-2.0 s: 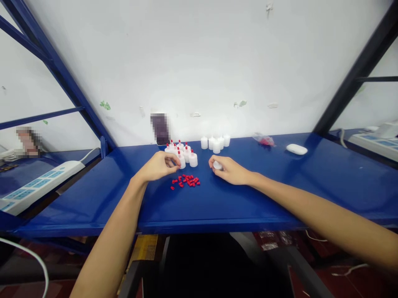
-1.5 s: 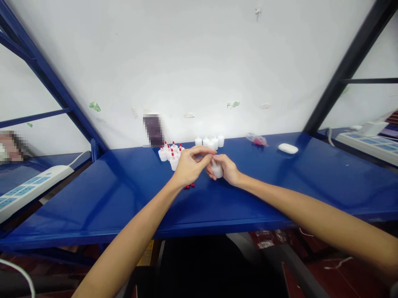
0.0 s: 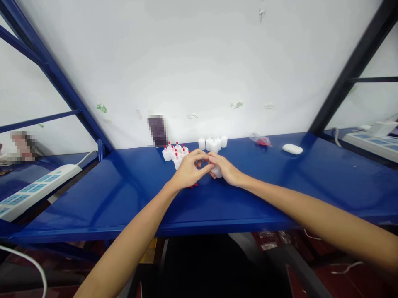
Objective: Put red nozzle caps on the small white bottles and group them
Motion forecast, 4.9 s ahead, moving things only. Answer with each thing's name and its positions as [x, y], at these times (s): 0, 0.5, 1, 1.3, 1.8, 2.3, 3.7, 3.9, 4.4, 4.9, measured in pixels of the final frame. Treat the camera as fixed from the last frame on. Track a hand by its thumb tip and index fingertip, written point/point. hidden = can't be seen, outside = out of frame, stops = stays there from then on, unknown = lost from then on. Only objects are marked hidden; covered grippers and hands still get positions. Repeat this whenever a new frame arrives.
small white bottle: [216, 171] [185, 165] [185, 167] [184, 167] [184, 168] [184, 168] hidden hidden hidden hidden
small white bottle: [214, 147] [214, 147] [214, 147] [214, 147] [212, 148] [212, 148] [213, 168] stops
red nozzle cap: [202, 161] [186, 160] [186, 162] [185, 162] [184, 163] [184, 164] hidden hidden hidden hidden
red nozzle cap: hidden hidden hidden hidden hidden hidden hidden hidden [192, 174] [206, 159]
left hand: [213, 164]/[213, 162] [186, 161]/[184, 161] [187, 163]/[185, 160] [181, 156]/[181, 160] [181, 155]/[180, 161] [181, 154]/[180, 162] [190, 178]/[192, 178] [191, 179]/[192, 179] [194, 174]/[194, 176] [207, 161]/[206, 160]
right hand: [208, 157]/[206, 164] [210, 157]/[210, 163] [226, 134]/[223, 136] [215, 132]/[213, 129] [214, 137]/[211, 133] [211, 137]/[209, 134] [210, 161]/[206, 162] [208, 167]/[204, 170] [207, 168]/[205, 170] [206, 169]/[209, 174]

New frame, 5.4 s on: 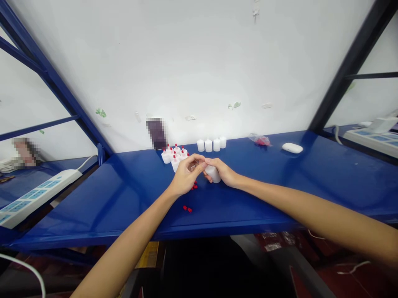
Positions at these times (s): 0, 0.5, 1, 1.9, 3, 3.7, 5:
small white bottle: [213, 173] [211, 171] [218, 170] [214, 175] [216, 180] [211, 173] [206, 177]
red nozzle cap: [205, 162] [203, 159] [183, 162] hidden hidden hidden hidden
left hand: [209, 164]/[207, 163] [201, 160]/[201, 159] [182, 162]/[182, 160] [196, 200]/[198, 200] [212, 179]/[218, 173] [182, 159]/[183, 157] [201, 182]/[204, 180]
right hand: [205, 159]/[207, 175] [206, 159]/[207, 172] [211, 158]/[213, 172] [210, 166]/[211, 179] [208, 177]/[216, 184] [205, 167]/[204, 174] [206, 178]/[202, 181]

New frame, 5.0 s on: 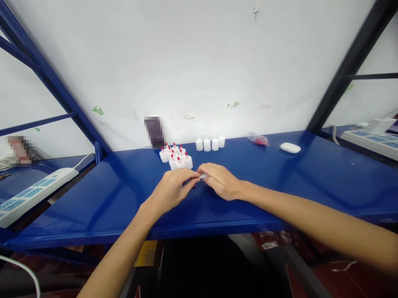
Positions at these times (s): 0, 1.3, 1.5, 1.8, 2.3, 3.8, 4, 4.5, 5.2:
small white bottle: [203, 176] [209, 162] [209, 163] [208, 166] [208, 167] [215, 173] stops
red nozzle cap: hidden hidden hidden hidden [192, 180] [208, 165] [201, 157] [187, 161] [187, 163]
left hand: [198, 181]/[202, 179] [194, 167]/[196, 162] [192, 166]/[191, 165] [189, 180]/[190, 181] [188, 184]/[192, 185] [213, 167]/[214, 166] [201, 160]/[202, 159] [189, 163]/[188, 159] [188, 199]/[190, 193]
right hand: [204, 178]/[200, 180] [204, 163]/[203, 163] [208, 163]/[203, 165] [208, 167]/[204, 169] [208, 169]/[202, 171] [206, 162]/[206, 165] [204, 160]/[203, 161] [208, 165]/[204, 168] [209, 164]/[211, 172]

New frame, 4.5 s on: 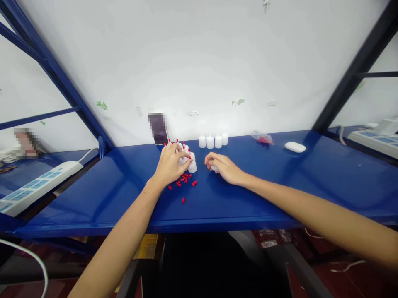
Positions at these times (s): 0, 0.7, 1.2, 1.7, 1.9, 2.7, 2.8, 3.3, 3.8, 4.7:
small white bottle: [215, 168] [216, 168] [217, 172] [210, 169] [211, 172] [214, 177] [215, 178] [188, 158] [193, 165] [187, 160]
small white bottle: [225, 140] [225, 140] [225, 140] [225, 140] [225, 140] [225, 140] [225, 140] [225, 140] [225, 140] [236, 146]
red nozzle cap: [183, 200] [188, 199] [195, 181] [204, 167] [207, 169] [195, 159] [194, 158] [188, 153] [191, 155] [185, 152]
left hand: [192, 159]/[191, 156] [191, 195]/[193, 189] [196, 184]/[198, 181] [207, 170]/[206, 169] [208, 171]/[208, 171] [215, 176]/[215, 179] [211, 172]/[211, 173] [190, 153]/[192, 151] [192, 159]/[193, 154] [175, 166]/[179, 168]
right hand: [211, 162]/[207, 165] [212, 161]/[214, 169] [213, 167]/[213, 172] [208, 171]/[206, 175] [209, 173]/[205, 177] [210, 175]/[211, 178] [208, 170]/[207, 173] [240, 126]/[237, 131] [230, 124]/[227, 121] [237, 141]/[234, 142]

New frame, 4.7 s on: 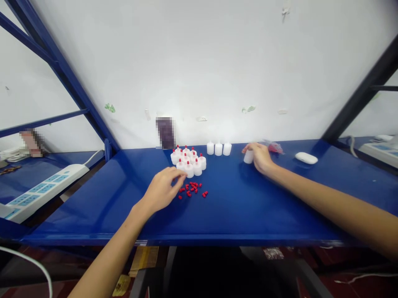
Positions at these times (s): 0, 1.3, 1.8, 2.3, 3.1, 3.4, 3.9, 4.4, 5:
small white bottle: [249, 156] [235, 186] [236, 186] [238, 178] [229, 180] [232, 181] [234, 183] [235, 183] [233, 177]
red nozzle cap: hidden hidden hidden [205, 193] [207, 193] [216, 179] [227, 172] [226, 171] [204, 161]
left hand: [186, 175]/[189, 176] [226, 174]/[226, 175] [230, 178]/[227, 177] [211, 166]/[210, 164] [207, 195]/[206, 191] [215, 182]/[216, 181] [229, 174]/[227, 173] [224, 172]/[224, 171] [205, 164]/[204, 161]
right hand: [247, 149]/[244, 149] [221, 172]/[221, 185] [225, 174]/[228, 187] [227, 161]/[224, 172] [220, 173]/[217, 179] [222, 171]/[223, 183] [225, 168]/[225, 187] [224, 168]/[219, 172] [223, 165]/[219, 169]

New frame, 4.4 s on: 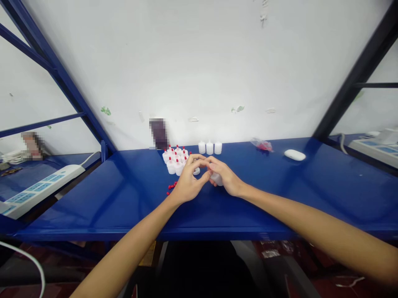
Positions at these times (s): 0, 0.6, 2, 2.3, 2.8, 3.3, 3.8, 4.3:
small white bottle: [216, 178] [217, 174] [215, 177] [218, 177] [215, 181] [209, 172] [195, 167] [196, 168]
red nozzle cap: [210, 168] [193, 160] hidden hidden hidden hidden hidden hidden
red nozzle cap: hidden hidden [199, 174] [213, 168] [209, 172] [205, 161] [199, 161] [194, 161]
left hand: [209, 169]/[209, 168] [194, 162]/[194, 160] [199, 177]/[199, 174] [216, 172]/[213, 169] [212, 178]/[215, 173] [204, 162]/[203, 159] [199, 158]/[198, 157] [188, 177]/[189, 179]
right hand: [208, 165]/[205, 170] [210, 162]/[206, 167] [209, 170]/[211, 181] [212, 165]/[213, 182] [210, 176]/[207, 179] [208, 163]/[204, 164] [212, 162]/[209, 165] [227, 143]/[224, 144]

